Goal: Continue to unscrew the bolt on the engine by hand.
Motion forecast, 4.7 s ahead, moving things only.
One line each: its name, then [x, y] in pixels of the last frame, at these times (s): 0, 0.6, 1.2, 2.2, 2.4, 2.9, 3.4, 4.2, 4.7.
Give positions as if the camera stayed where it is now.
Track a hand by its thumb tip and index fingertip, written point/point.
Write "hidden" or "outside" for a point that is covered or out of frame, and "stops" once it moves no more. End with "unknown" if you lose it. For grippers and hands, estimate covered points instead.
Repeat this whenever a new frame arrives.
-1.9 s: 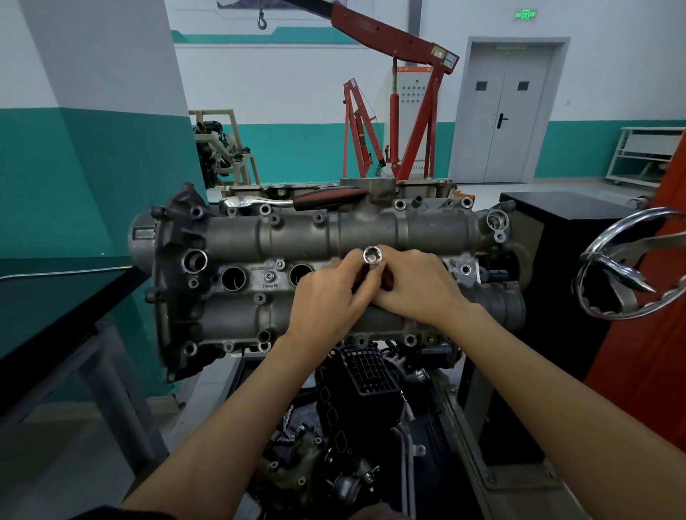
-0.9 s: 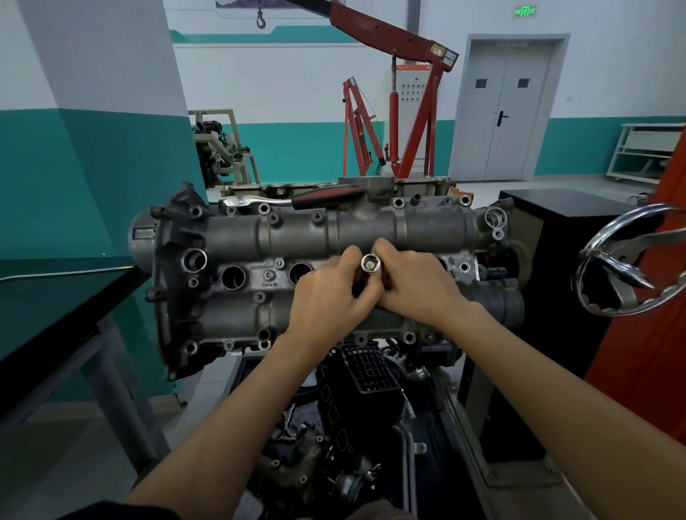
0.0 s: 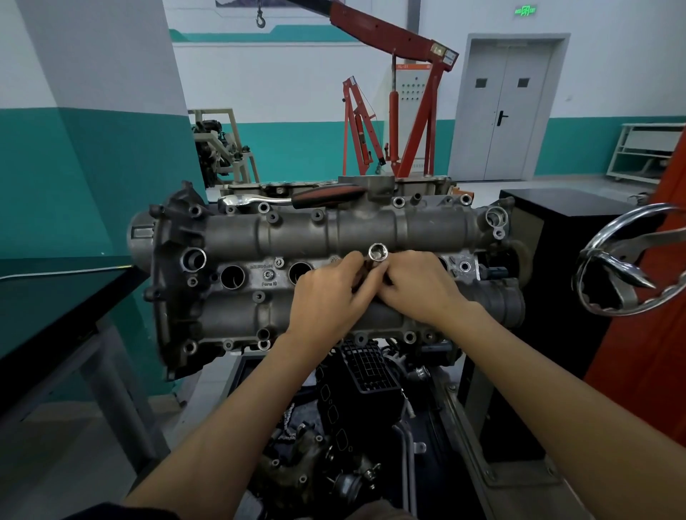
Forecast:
right hand: [368, 270]/[376, 274] [373, 277]/[381, 284] [369, 275]/[377, 274] [360, 273]/[375, 280] [372, 273]/[380, 282] [370, 271]/[386, 281] [363, 271]/[377, 283] [363, 271]/[372, 253] [361, 273]/[378, 262]

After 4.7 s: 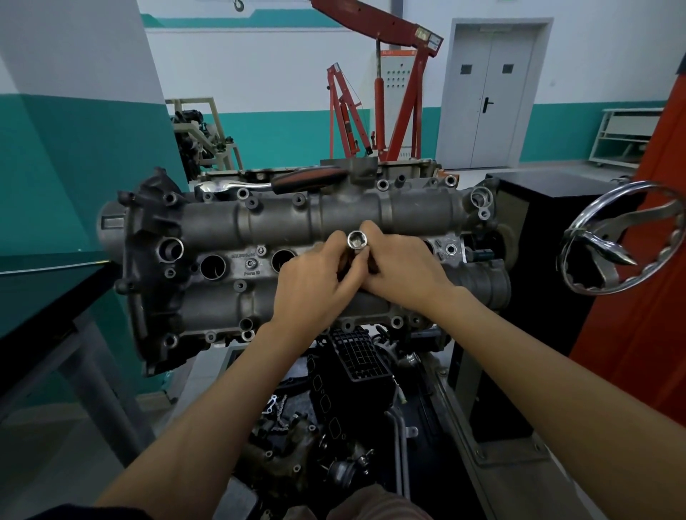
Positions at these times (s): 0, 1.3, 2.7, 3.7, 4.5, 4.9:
right hand: [346, 259]/[363, 247] [354, 258]/[365, 265] [346, 256]/[356, 243] [348, 258]/[360, 247] [356, 258]/[368, 263] [352, 253]/[370, 269]

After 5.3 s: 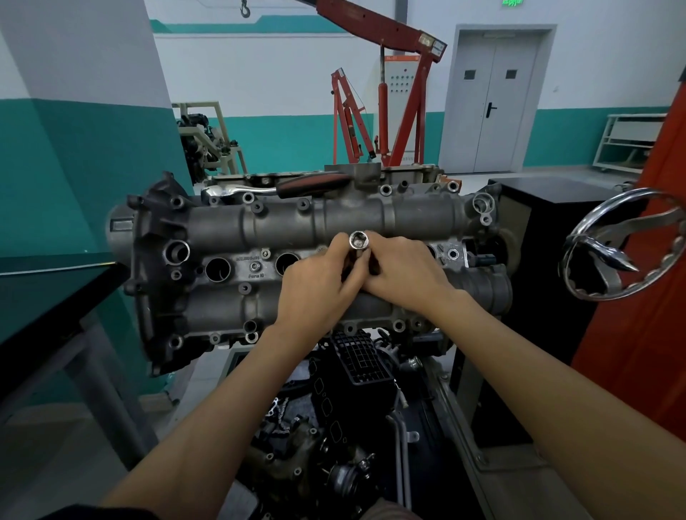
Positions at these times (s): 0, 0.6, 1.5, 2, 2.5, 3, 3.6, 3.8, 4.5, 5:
left hand: [364, 252]/[346, 261] [367, 251]/[350, 268] [370, 250]/[347, 269] [371, 250]/[345, 273] [372, 250]/[348, 277] [374, 249]/[349, 272] [371, 251]/[347, 278] [371, 252]/[344, 276] [361, 251]/[347, 264] [360, 241]/[383, 201]
right hand: [352, 261]/[359, 252] [352, 267]/[366, 261] [354, 258]/[364, 259] [353, 258]/[367, 265] [356, 262]/[370, 273] [353, 261]/[364, 270] [357, 264]/[374, 274] [359, 263]/[368, 265] [349, 256]/[361, 250] [351, 260]/[369, 259]

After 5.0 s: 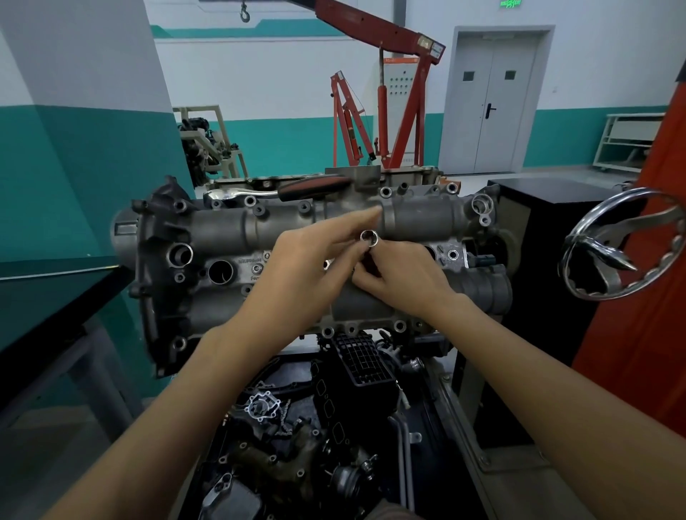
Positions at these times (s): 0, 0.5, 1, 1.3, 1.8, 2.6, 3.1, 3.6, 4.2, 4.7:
chrome socket extension bar: [368, 238] [369, 246] [370, 255] [374, 249] [377, 252] hidden hidden [376, 256] stops
left hand: [361, 243]/[383, 203] [374, 261]/[402, 224] [392, 261]/[351, 246] [382, 243]/[348, 248] [395, 244]/[355, 241] [341, 262]/[374, 248] [361, 249]/[369, 247] [385, 247]/[355, 247] [404, 241]/[353, 245] [396, 243]/[363, 240]
right hand: [352, 261]/[370, 261] [351, 265]/[372, 271] [354, 266]/[381, 279] [351, 265]/[374, 268] [355, 266]/[386, 276] [357, 266]/[369, 260] [350, 265]/[369, 261] [351, 265]/[368, 257] [349, 265]/[370, 257] [354, 264]/[373, 262]

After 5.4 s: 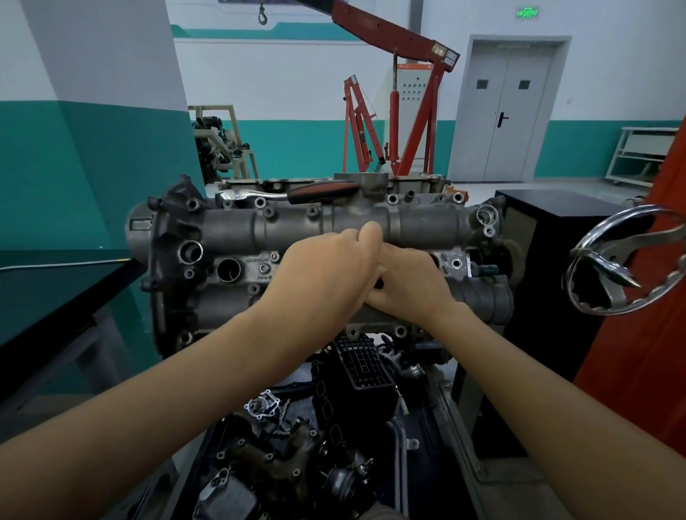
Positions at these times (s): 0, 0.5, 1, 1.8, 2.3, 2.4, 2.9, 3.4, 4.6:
chrome socket extension bar: hidden hidden [384, 256] [378, 258] [380, 256] [376, 260] [368, 262] [370, 244] [374, 251]
left hand: [386, 254]/[364, 247] [373, 252]/[371, 250] [391, 248]/[364, 252] [401, 240]/[348, 263] [402, 247]/[351, 267] [399, 250]/[348, 265] [400, 249]/[342, 260] [394, 236]/[341, 259] [395, 241]/[351, 251]
right hand: [352, 272]/[362, 256] [365, 268]/[374, 273] [364, 262]/[373, 263] [357, 272]/[370, 265] [361, 271]/[372, 267] [356, 269]/[370, 268] [356, 270]/[386, 282] [351, 269]/[380, 279] [360, 270]/[379, 276]

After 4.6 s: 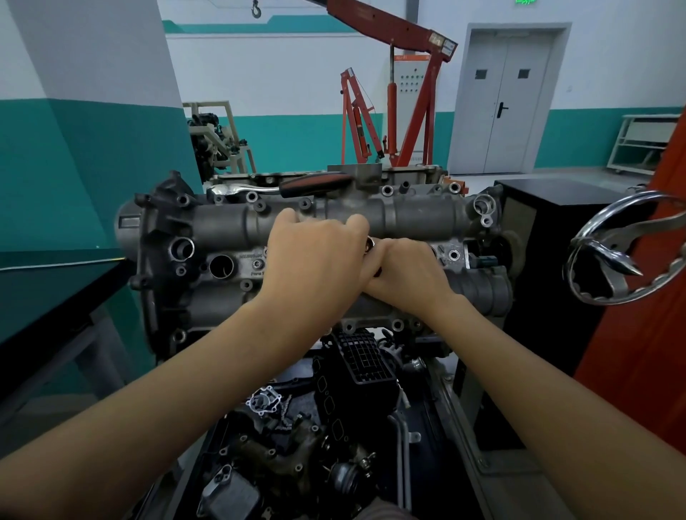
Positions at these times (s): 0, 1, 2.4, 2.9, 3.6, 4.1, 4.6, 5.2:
left hand: [388, 232]/[344, 244] [390, 229]/[354, 237] [401, 235]/[340, 259] [389, 222]/[335, 240] [394, 241]/[337, 256] [394, 244]/[340, 241] [396, 242]/[342, 246] [367, 266]/[367, 250]
right hand: [354, 263]/[374, 270] [353, 258]/[366, 248] [356, 261]/[376, 269] [345, 263]/[372, 267] [352, 259]/[379, 275] [353, 264]/[377, 276] [353, 263]/[377, 270] [343, 267]/[364, 252]

